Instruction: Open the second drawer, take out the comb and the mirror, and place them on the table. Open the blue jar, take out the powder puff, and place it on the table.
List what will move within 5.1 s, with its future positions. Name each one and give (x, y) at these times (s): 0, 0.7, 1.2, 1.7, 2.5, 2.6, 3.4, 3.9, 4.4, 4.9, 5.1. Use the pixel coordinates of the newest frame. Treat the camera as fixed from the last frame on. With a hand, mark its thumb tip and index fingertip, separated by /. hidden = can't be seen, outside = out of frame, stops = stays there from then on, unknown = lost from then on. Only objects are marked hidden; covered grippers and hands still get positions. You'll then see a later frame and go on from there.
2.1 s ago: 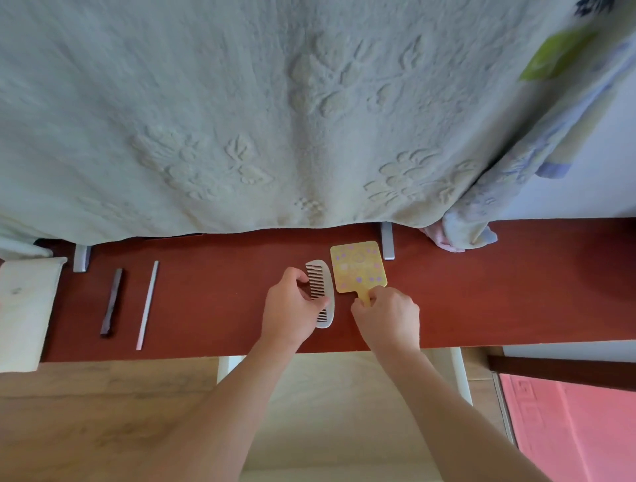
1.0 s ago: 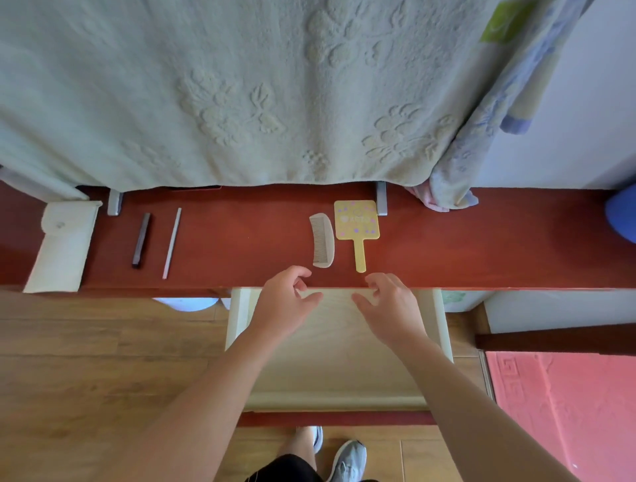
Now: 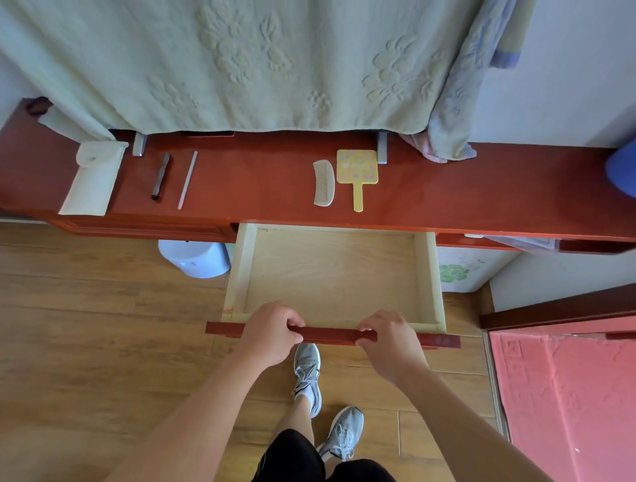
wooden drawer with red front: (335, 286) (335, 253) (336, 244) (334, 234) (340, 232) (340, 232) (340, 232) hidden hidden hidden hidden
left hand: (302, 333)/(305, 323) (310, 258)/(291, 200) (309, 245)/(292, 207) (298, 228)/(292, 209) (300, 239)/(295, 206) (312, 233)/(300, 197) (494, 167)/(476, 130) outside outside outside outside
right hand: (359, 335)/(358, 324) (355, 259)/(381, 205) (366, 248)/(378, 210) (370, 231)/(379, 215) (371, 241)/(378, 215) (375, 240)/(382, 209) outside outside outside outside outside

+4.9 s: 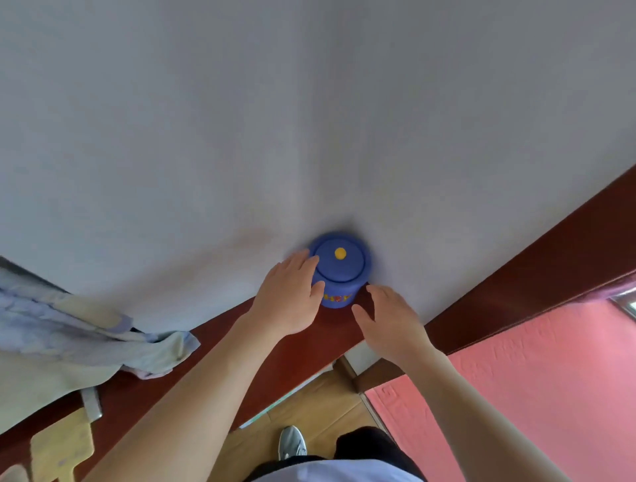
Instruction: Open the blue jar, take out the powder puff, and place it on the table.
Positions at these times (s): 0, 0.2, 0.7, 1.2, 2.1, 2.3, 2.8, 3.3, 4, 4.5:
blue jar lid with yellow knob: (340, 257) (340, 257) (345, 258) (345, 258) (315, 262) (299, 279) (283, 318) (294, 317) stops
left hand: (320, 278)/(315, 251) (336, 267)/(333, 244) (341, 256)/(343, 256) (341, 254)/(344, 256) (313, 258)/(317, 253) (297, 276)/(301, 269) (283, 317)/(285, 315) (295, 315)/(292, 305) (331, 262)/(328, 258) (335, 267)/(341, 259)
right hand: (358, 303)/(366, 292) (349, 305)/(369, 283) (342, 320)/(362, 298) stops

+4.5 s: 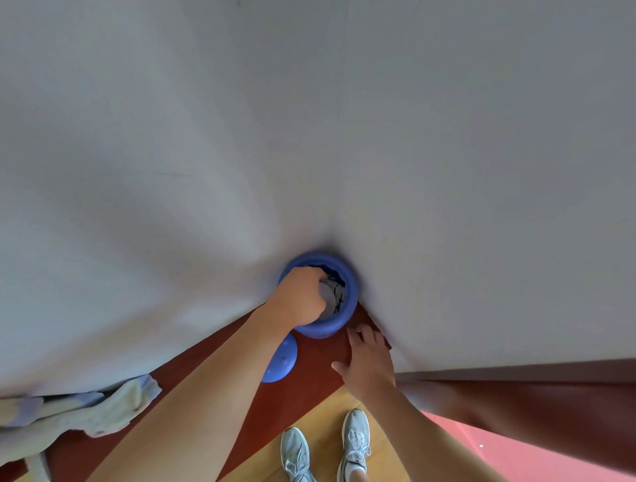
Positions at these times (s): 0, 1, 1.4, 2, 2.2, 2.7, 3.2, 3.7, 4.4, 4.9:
blue jar lid with yellow knob: (277, 357) (277, 357) (277, 357) (277, 357) (277, 357) (277, 357) (277, 357) (277, 357) (269, 350) (258, 319)
round white powder puff: (325, 299) (321, 296) (299, 293) (216, 361) (203, 379) (189, 410) (193, 412) (193, 392) stops
left hand: (316, 295)/(324, 282) (310, 286)/(321, 280) (289, 279)/(299, 266) (220, 336)/(221, 319) (211, 359)/(211, 343) (202, 395)/(199, 382) (206, 397)/(208, 385) (233, 368)/(223, 353) (266, 353)/(267, 344) (254, 324)/(256, 313)

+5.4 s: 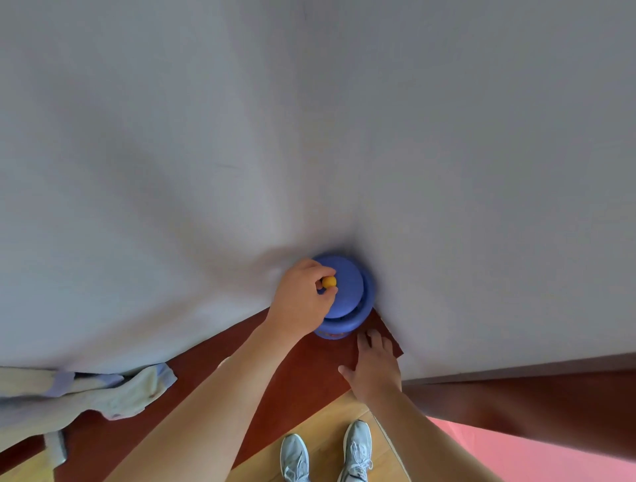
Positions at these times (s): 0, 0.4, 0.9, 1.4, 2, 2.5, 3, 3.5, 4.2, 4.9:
left hand: (329, 286)/(333, 276) (336, 286)/(338, 280) (337, 285)/(339, 283) (336, 285)/(327, 294) (336, 285)/(327, 294) (336, 286)/(326, 295) (340, 287)/(334, 294) (341, 285)/(334, 267) (332, 289)/(325, 264) (259, 343)/(245, 314)

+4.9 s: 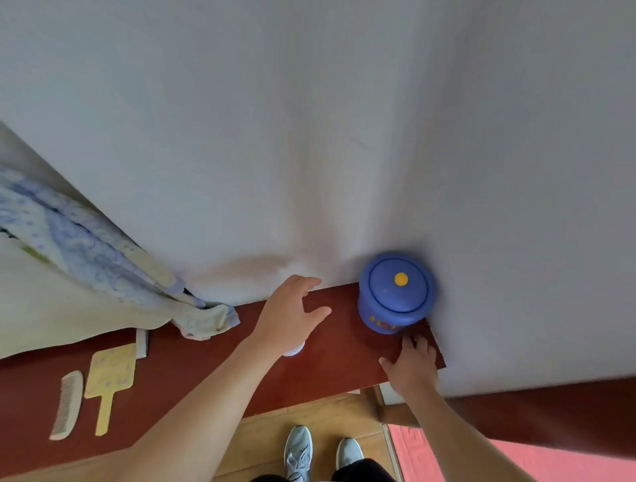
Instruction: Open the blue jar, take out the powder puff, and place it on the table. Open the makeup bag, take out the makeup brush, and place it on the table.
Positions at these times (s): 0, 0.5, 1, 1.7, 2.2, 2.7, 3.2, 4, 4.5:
left hand: (327, 305)/(320, 279) (295, 338)/(274, 308) (149, 419)/(127, 387) outside outside outside outside outside outside
right hand: (382, 353)/(408, 333) (355, 345)/(360, 327) (240, 377)/(248, 332) outside outside outside outside outside outside

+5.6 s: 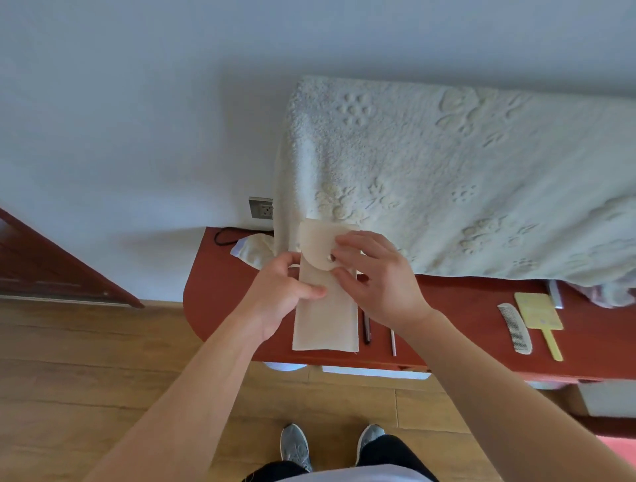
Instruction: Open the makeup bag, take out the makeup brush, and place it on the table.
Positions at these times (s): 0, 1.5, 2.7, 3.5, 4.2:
cream makeup pouch: (326, 293) (397, 317) (387, 314) (381, 313) (378, 323)
small bunch of makeup brushes: hidden (403, 265) (396, 263) (389, 264) (399, 252)
left hand: (326, 295)/(319, 265) (386, 335)/(381, 299) (383, 336)/(378, 297) (376, 336)/(372, 296) (368, 346)/(369, 309)
right hand: (339, 264)/(337, 253) (427, 222)/(422, 220) (396, 265)/(395, 242) (388, 251)/(389, 253) (412, 202)/(408, 205)

